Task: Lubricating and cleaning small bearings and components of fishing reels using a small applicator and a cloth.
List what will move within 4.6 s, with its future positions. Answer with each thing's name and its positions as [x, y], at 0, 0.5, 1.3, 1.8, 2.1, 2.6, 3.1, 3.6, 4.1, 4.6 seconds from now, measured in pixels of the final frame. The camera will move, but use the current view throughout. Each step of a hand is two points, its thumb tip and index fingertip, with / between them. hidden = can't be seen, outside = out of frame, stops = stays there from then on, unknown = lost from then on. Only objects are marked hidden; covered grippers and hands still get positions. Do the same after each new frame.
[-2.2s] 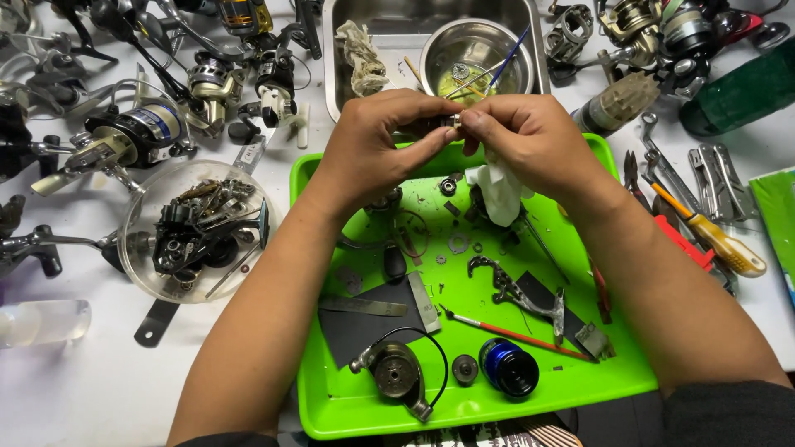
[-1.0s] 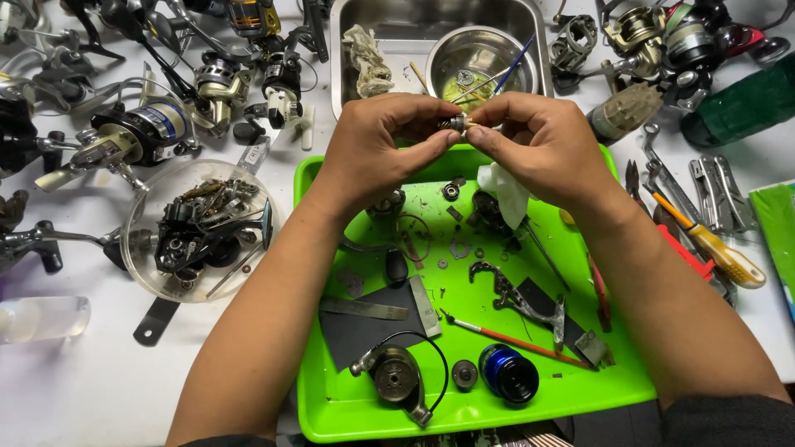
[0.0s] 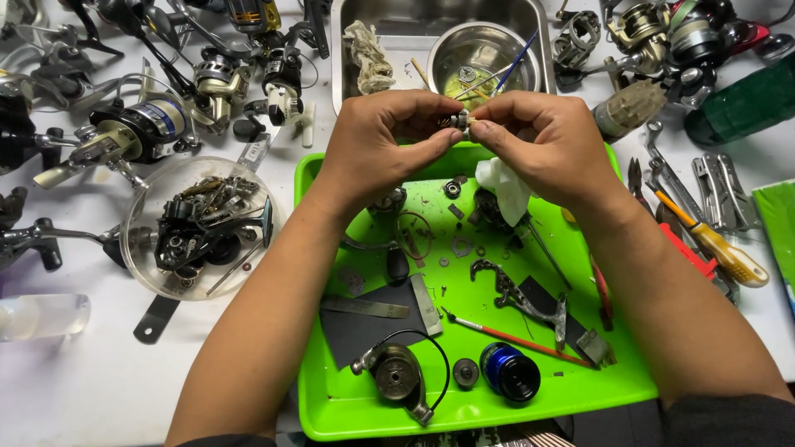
small metal pinion gear with bearing: [458, 120] [458, 120] [457, 121] [468, 106] [467, 116] [451, 72] [461, 76] [465, 83] [466, 93] [456, 90]
white tissue cloth: [504, 187] [503, 187] [505, 182] [513, 173] [514, 174] [469, 148] [504, 144] [473, 138] [479, 143] [473, 149]
left hand: [455, 136]/[459, 107] [456, 134]/[459, 106] [459, 136]/[459, 108] [449, 118]/[455, 101] [453, 130]/[454, 118] [440, 89]/[455, 112] [447, 96]/[466, 100] [447, 96]/[466, 109] [465, 118]/[466, 131] [458, 119]/[447, 124]
right hand: [472, 121]/[468, 119] [472, 122]/[470, 125] [467, 125]/[465, 117] [486, 109]/[485, 103] [483, 113]/[481, 107] [487, 115]/[488, 76] [506, 88]/[513, 65] [476, 108]/[490, 93] [471, 114]/[481, 117] [470, 120]/[483, 106]

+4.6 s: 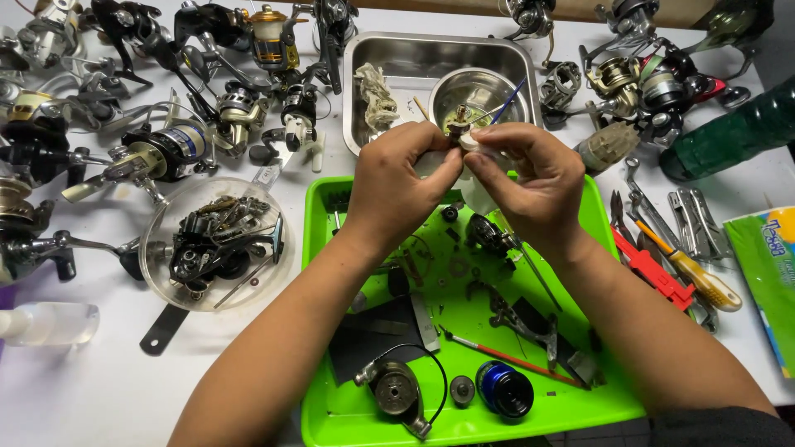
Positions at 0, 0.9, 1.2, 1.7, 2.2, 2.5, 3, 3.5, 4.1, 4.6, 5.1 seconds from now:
small metal pinion gear with bearing: [457, 127] [475, 135] [472, 135] [475, 142] [480, 143] [479, 142] [476, 146] [475, 140] [459, 122] [441, 103] [438, 102]
white tissue cloth: [472, 178] [480, 197] [477, 198] [475, 200] [481, 199] [478, 201] [477, 205] [477, 197] [474, 198] [471, 173] [475, 189]
left hand: [459, 152]/[449, 156] [468, 152]/[477, 157] [463, 150]/[480, 159] [462, 152]/[473, 168] [467, 152]/[479, 157] [458, 156]/[475, 173] [461, 157]/[462, 189] [471, 151]/[470, 162] [444, 133]/[462, 161] [432, 119]/[449, 139] [432, 117]/[450, 134]
right hand: [469, 152]/[481, 141] [480, 146]/[472, 139] [479, 146]/[473, 131] [478, 159]/[480, 120] [479, 159]/[484, 129] [476, 159]/[481, 114] [480, 157]/[483, 121] [477, 150]/[482, 116] [478, 147]/[483, 112] [488, 144]/[494, 118] [486, 138]/[480, 126]

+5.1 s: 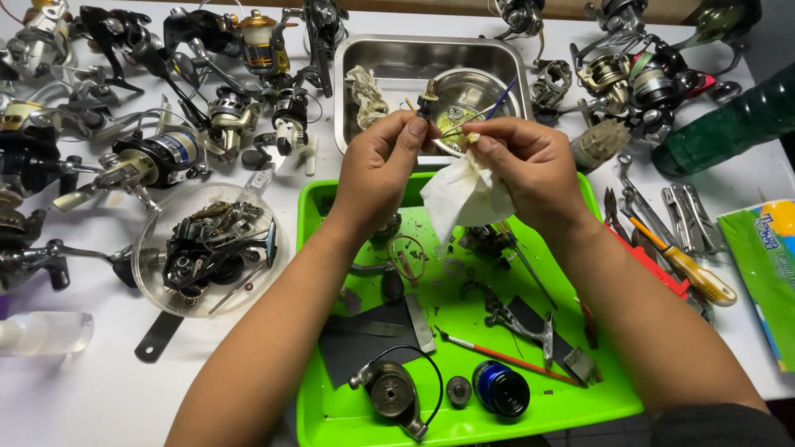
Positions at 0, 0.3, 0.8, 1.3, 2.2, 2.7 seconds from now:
small metal pinion gear with bearing: [426, 103] [452, 126] [463, 136] [454, 127] [459, 151] [462, 149]
white tissue cloth: [466, 189] [460, 192] [472, 197] [474, 203] [469, 278] [469, 278]
left hand: [420, 118]/[439, 134] [440, 134]/[452, 160] [447, 150]/[454, 177] [443, 140]/[459, 166] [448, 161]/[444, 151] [457, 163]/[454, 143]
right hand: [475, 138]/[469, 126] [463, 149]/[477, 137] [466, 149]/[469, 116] [471, 141]/[465, 132] [465, 166]/[461, 132] [464, 164]/[463, 135]

